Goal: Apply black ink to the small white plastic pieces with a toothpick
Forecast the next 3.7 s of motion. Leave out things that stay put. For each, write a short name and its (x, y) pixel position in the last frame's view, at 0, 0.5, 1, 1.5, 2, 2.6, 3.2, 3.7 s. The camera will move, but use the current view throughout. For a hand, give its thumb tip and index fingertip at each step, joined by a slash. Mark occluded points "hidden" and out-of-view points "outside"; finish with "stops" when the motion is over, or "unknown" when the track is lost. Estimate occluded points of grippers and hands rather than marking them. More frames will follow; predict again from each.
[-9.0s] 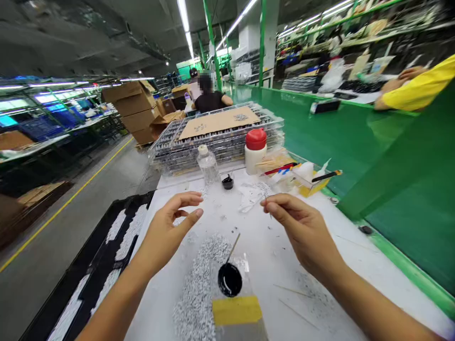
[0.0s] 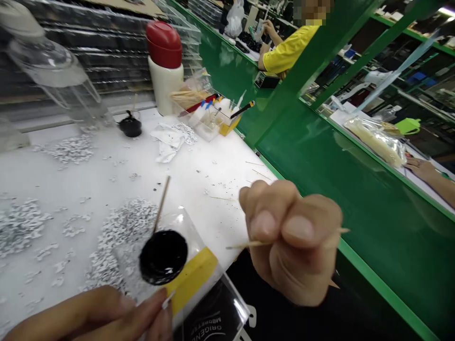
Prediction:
wooden toothpick: hidden hidden (219, 260) (218, 249) (225, 231) (230, 215) (235, 225) hidden

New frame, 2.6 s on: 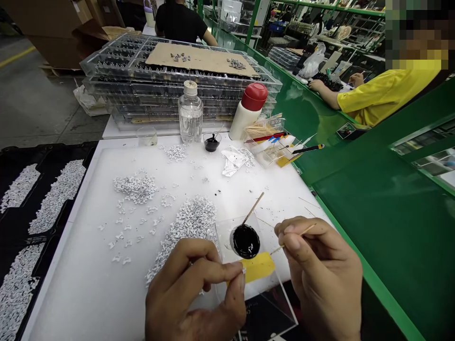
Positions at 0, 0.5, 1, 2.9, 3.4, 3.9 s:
wooden toothpick: (292, 240) (297, 249) hidden hidden hidden (296, 268)
right hand: (282, 231)/(282, 234) (282, 242)/(282, 241) unknown

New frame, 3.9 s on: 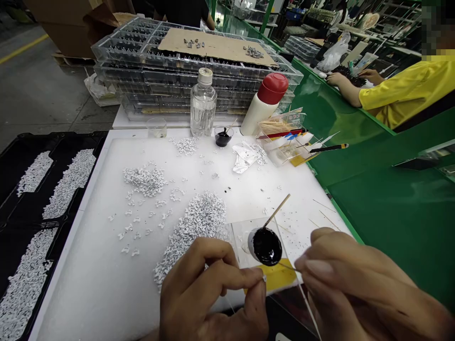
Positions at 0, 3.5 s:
right hand: (260, 318)/(282, 266) (277, 281)/(279, 269)

